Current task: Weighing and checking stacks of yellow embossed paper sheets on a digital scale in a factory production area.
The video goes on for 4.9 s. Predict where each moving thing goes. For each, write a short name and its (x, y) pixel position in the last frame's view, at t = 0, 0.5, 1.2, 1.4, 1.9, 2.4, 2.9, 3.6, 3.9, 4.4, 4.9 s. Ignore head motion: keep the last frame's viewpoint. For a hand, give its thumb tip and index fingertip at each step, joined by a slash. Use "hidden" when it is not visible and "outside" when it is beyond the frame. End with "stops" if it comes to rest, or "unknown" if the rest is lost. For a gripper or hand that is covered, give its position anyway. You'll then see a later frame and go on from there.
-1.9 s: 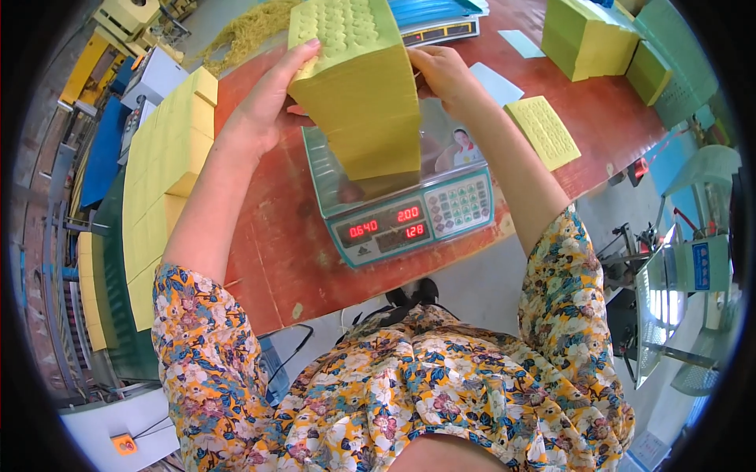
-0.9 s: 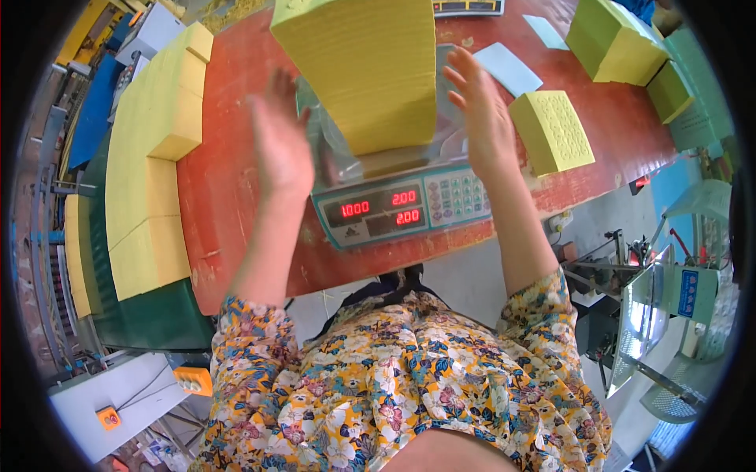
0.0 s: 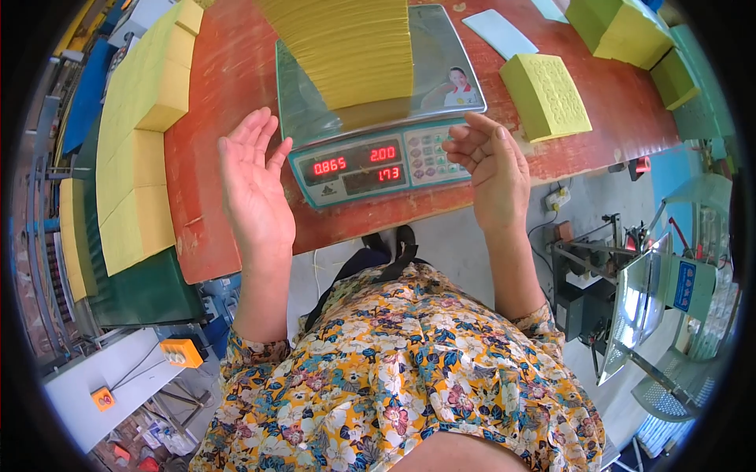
thin bunch of yellow embossed sheets: (555, 94) (555, 94) (495, 67) (499, 66) (504, 90) (488, 83) outside outside stops
left hand: (217, 142)/(257, 112) (483, 143)/(498, 137) (499, 119)/(503, 100) (504, 117)/(506, 106) (517, 157)/(524, 138) (453, 108)/(457, 104) outside outside outside stops
right hand: (500, 130)/(468, 117) (532, 152)/(506, 139) (570, 161)/(552, 154) (573, 159)/(556, 153) (555, 131)/(537, 126) (562, 129)/(547, 102) outside outside outside outside outside

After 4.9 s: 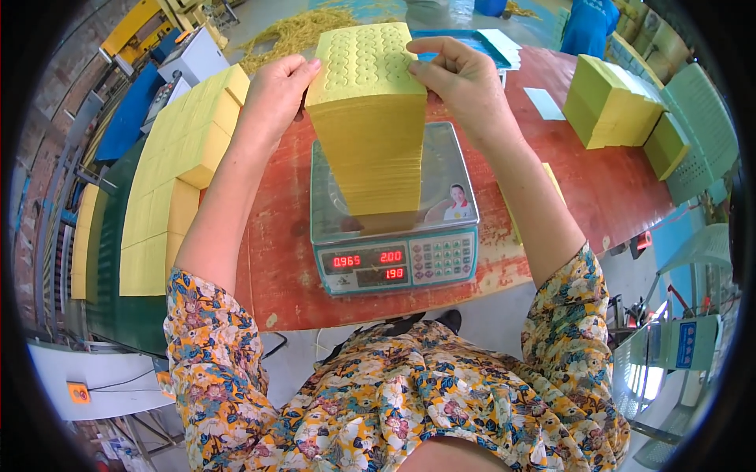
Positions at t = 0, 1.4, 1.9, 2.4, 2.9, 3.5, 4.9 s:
few yellow embossed sheets: hidden hidden hidden (367, 54) (425, 50) (556, 186) (540, 203)
left hand: (317, 62)/(310, 88) (246, 187)/(265, 205) (248, 156)/(263, 163) (341, 93)/(343, 80) (389, 83)/(389, 78) (515, 243)/(508, 220) (237, 76)/(261, 87)
right hand: (415, 66)/(411, 51) (464, 155)/(451, 140) (465, 152)/(454, 138) (463, 161)/(452, 146) (503, 157)/(473, 149) (567, 197)/(559, 176) (458, 121)/(442, 119)

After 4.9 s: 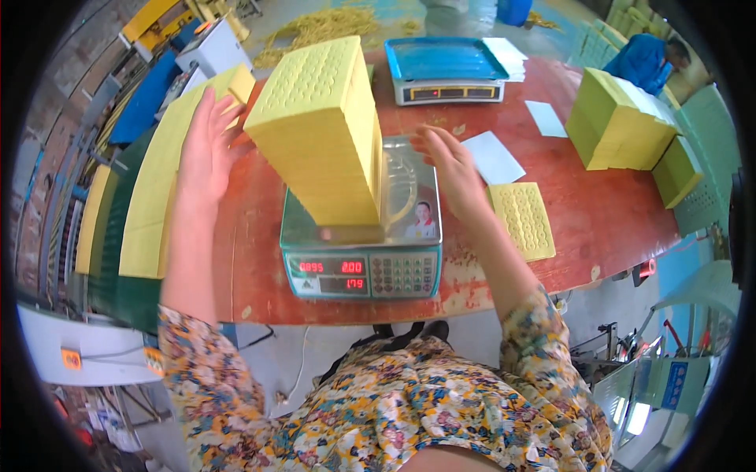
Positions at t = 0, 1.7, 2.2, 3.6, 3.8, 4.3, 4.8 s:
tall stack of yellow embossed paper: (325, 136) (586, 158) (570, 130) (583, 105) (586, 102) (564, 107) (565, 108)
left hand: (208, 93)/(236, 99) (538, 143)/(527, 121) (547, 92)/(543, 107) (578, 127)/(589, 91) (578, 124)/(586, 86) (527, 95)/(535, 99) (530, 100)/(528, 108)
right hand: (428, 135)/(416, 132) (597, 200)/(578, 190) (575, 156)/(558, 158) (556, 174)/(556, 169) (559, 174)/(559, 168) (584, 179)/(585, 175) (582, 175)/(583, 170)

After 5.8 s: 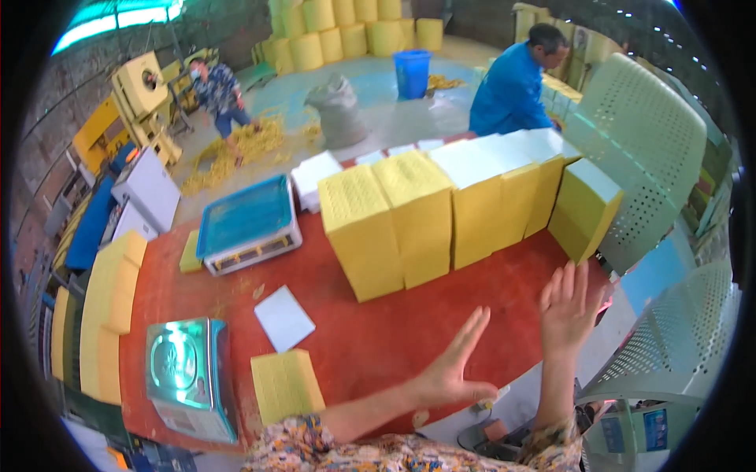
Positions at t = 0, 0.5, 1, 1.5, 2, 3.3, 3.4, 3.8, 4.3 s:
block of yellow embossed paper: hidden hidden (111, 316) (111, 316) (111, 316) (139, 360) (140, 376) (151, 426) (147, 430)
block of yellow embossed paper: hidden hidden (119, 281) (119, 281) (119, 281) (142, 316) (143, 327) (144, 376) (131, 376)
left hand: (495, 401)/(486, 312) (459, 436)/(448, 352) (183, 449)/(165, 397) (118, 405)/(108, 387) (108, 317)/(104, 309) (142, 361)/(130, 339) (144, 379)/(130, 355) (157, 430)/(139, 406) (153, 434)/(135, 411)
right hand: (605, 295)/(584, 264) (545, 341)/(522, 311) (231, 403)/(196, 401) (131, 402)/(121, 389) (103, 375)/(103, 370) (131, 314)/(135, 298) (131, 326)/(134, 309) (134, 373)/(132, 354) (195, 448)/(195, 447)

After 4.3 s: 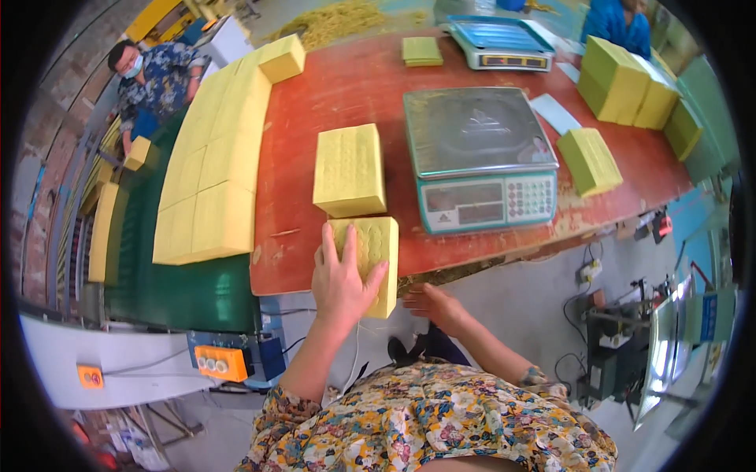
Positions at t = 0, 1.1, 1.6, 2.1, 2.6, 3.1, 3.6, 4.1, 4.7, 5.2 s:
block of yellow embossed paper: (364, 265) (487, 105) (483, 112) (489, 143) stops
block of yellow embossed paper: (350, 169) (350, 169) (350, 169) (357, 223) (337, 252) (328, 279) (324, 290) (372, 225) (491, 62) (484, 62)
left hand: (383, 266)/(351, 229) (463, 108)/(474, 98) (392, 172)/(358, 153) (351, 261)/(363, 206) (307, 305)/(285, 288) (292, 313)/(305, 290) (312, 314)/(318, 299) (290, 265)/(313, 238) (471, 30)/(460, 51) (466, 28)/(451, 53)
right hand: (421, 284)/(407, 289) (511, 119)/(513, 71) (502, 147)/(490, 103) (419, 244)/(406, 188) (353, 240)/(359, 224) (355, 292)/(365, 262) (355, 303)/(359, 268) (438, 219)/(422, 198) (511, 67)/(496, 77) (505, 71)/(491, 79)

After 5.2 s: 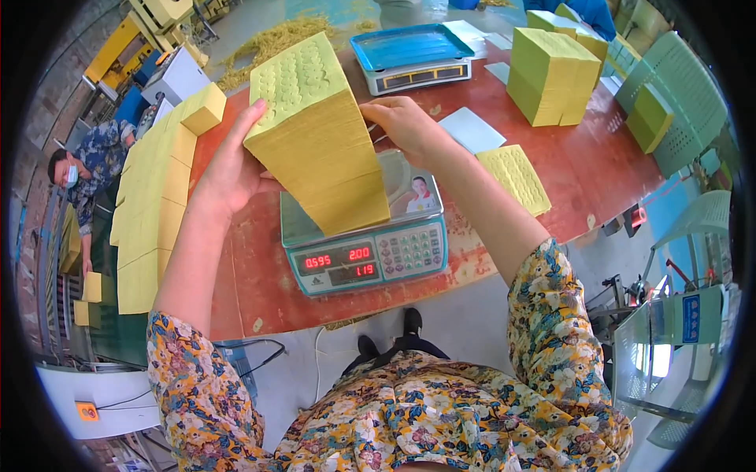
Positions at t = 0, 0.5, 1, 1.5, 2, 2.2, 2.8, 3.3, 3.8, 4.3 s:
block of yellow embossed paper: (310, 118) (307, 119) (307, 120) (322, 139) stops
thin bunch of yellow embossed sheets: (516, 179) (516, 179) (516, 179) (516, 179) (516, 179) (516, 179) (516, 179) (515, 178) (532, 231) (401, 95)
left hand: (260, 97)/(287, 111) (248, 115)/(274, 116) (265, 140)/(279, 133) (238, 277)/(256, 275) (261, 314)/(274, 332) (271, 313)/(284, 331) (511, 251)/(512, 239) (512, 217)/(512, 206) (528, 265)/(527, 249) (352, 131)/(353, 160)
right hand: (359, 109)/(350, 120) (372, 120)/(364, 121) (367, 110)/(350, 105) (460, 246)/(435, 250) (446, 377)/(403, 407) (444, 366)/(404, 397) (549, 309)/(515, 336) (588, 271)/(568, 297) (545, 247)/(535, 238) (470, 115)/(460, 126)

